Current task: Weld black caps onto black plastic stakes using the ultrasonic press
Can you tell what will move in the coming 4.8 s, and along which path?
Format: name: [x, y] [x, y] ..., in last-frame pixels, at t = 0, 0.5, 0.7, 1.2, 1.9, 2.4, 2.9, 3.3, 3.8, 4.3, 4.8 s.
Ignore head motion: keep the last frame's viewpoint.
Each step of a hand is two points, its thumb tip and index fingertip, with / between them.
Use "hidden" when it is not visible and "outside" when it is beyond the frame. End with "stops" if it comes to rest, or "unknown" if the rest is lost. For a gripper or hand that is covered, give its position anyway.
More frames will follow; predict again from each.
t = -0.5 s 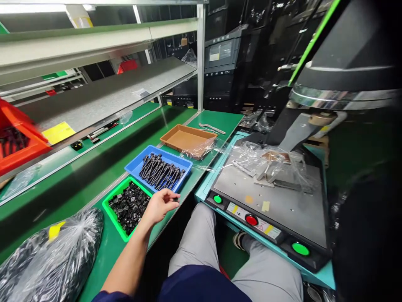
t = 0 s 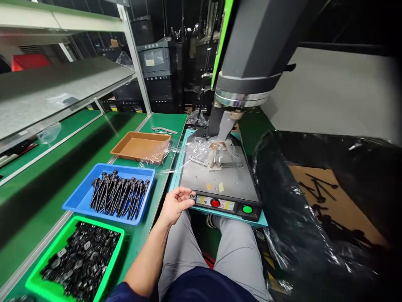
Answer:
black plastic stake: hidden [263, 242] [218, 224] [216, 228] [222, 222] [225, 216] [224, 212] [223, 194] [220, 166] [221, 151] [219, 152]
small black cap: [192, 197] [199, 206] [201, 211] [211, 224] [218, 217] [224, 211] [224, 207] [225, 179] [223, 156] hidden hidden
left hand: [195, 203]/[190, 193] [202, 212]/[199, 202] [204, 221]/[207, 211] [216, 235]/[214, 221] [218, 223]/[221, 213] [222, 222]/[228, 214] [221, 212]/[221, 201] [205, 167]/[209, 171] [210, 161]/[210, 161] stops

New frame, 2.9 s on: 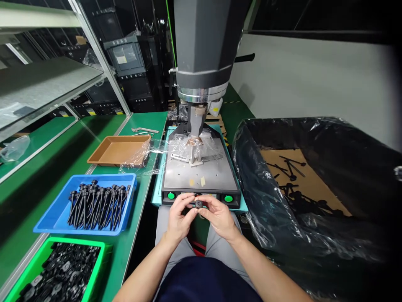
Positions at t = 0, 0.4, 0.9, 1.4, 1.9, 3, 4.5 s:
black plastic stake: [199, 208] [203, 190] [199, 163] [200, 149] [198, 150] [197, 150] [195, 148]
small black cap: [199, 204] [204, 175] [201, 154] hidden hidden [197, 145] [196, 142]
left hand: [196, 209]/[196, 198] [182, 166]/[187, 169] [186, 159]/[186, 158] [187, 156]/[187, 156] [185, 157]/[185, 157] [175, 153]/[174, 153] [175, 158]/[175, 158]
right hand: [200, 208]/[198, 199] [200, 174]/[201, 169] [197, 154]/[197, 149] [197, 143]/[197, 140] [195, 140]/[194, 138] [204, 153]/[204, 142] [195, 150]/[194, 135]

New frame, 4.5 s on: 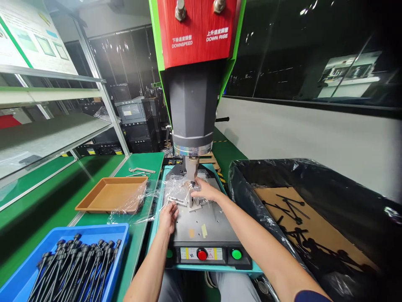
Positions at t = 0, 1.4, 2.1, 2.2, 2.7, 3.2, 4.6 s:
black plastic stake: [192, 191] [191, 194] [191, 194] [191, 194] [191, 194] [194, 191] [199, 236]
small black cap: [193, 185] [192, 185] hidden hidden hidden [194, 184] [200, 227]
left hand: [173, 203]/[173, 202] [167, 253]/[159, 245] [166, 258]/[158, 246] [166, 258]/[158, 246] [168, 233]/[166, 228] [185, 203]/[182, 194] [201, 246]/[201, 239]
right hand: [193, 194]/[190, 178] [239, 254]/[244, 236] [238, 255]/[245, 236] [239, 254]/[244, 236] [207, 230]/[202, 222] [199, 201]/[196, 194] [200, 240]/[200, 228]

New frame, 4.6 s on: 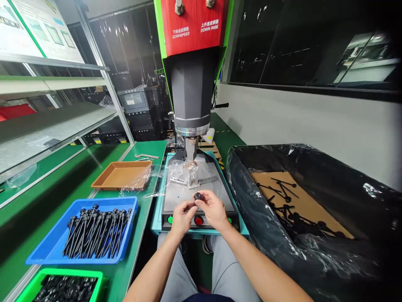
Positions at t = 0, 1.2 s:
black plastic stake: [197, 202] [190, 212]
small black cap: [198, 196] [190, 203]
left hand: [197, 207]/[198, 204] [196, 222]/[200, 223]
right hand: [196, 200]/[197, 194] [189, 211]/[189, 198]

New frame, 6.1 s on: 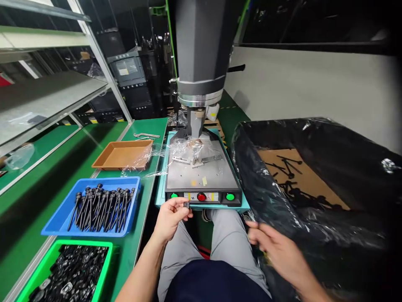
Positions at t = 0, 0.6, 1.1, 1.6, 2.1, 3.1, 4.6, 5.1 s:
black plastic stake: [253, 226] [208, 218] [209, 220] [210, 217] [206, 206] [201, 176] [196, 150] [197, 150]
small black cap: [187, 205] [200, 204] [203, 205] [208, 206] [204, 200] [200, 162] [196, 142] [198, 141]
left hand: [190, 209]/[188, 201] [197, 211]/[196, 202] [199, 211]/[198, 203] [205, 214]/[205, 201] [208, 207]/[210, 203] [183, 159]/[188, 160] [184, 156]/[184, 157] [179, 157]/[179, 157]
right hand: [255, 229]/[247, 228] [215, 226]/[208, 226] [218, 227]/[207, 231] [209, 224]/[204, 230] [212, 210]/[208, 196] [198, 166]/[197, 162] [196, 143]/[195, 138] [197, 146]/[198, 137]

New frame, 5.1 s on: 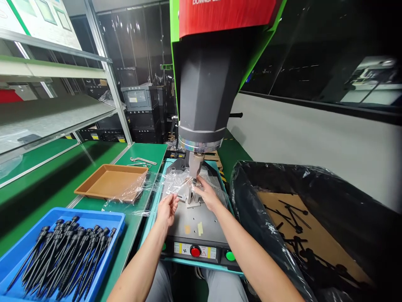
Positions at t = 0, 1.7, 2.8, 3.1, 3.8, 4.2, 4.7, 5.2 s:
clear plastic film: [176, 185] [182, 187] [185, 180] [184, 180] [187, 181] [190, 182] [190, 183] [190, 188]
left hand: [173, 194]/[172, 194] [163, 197]/[162, 196] [181, 193]/[181, 195] [182, 187]/[181, 189] unknown
right hand: [194, 186]/[195, 175] [195, 195]/[200, 182] [233, 180]/[240, 183] [232, 180]/[239, 183] [227, 182]/[234, 185] [224, 184]/[226, 187] [227, 190]/[227, 193] [233, 206]/[233, 209]

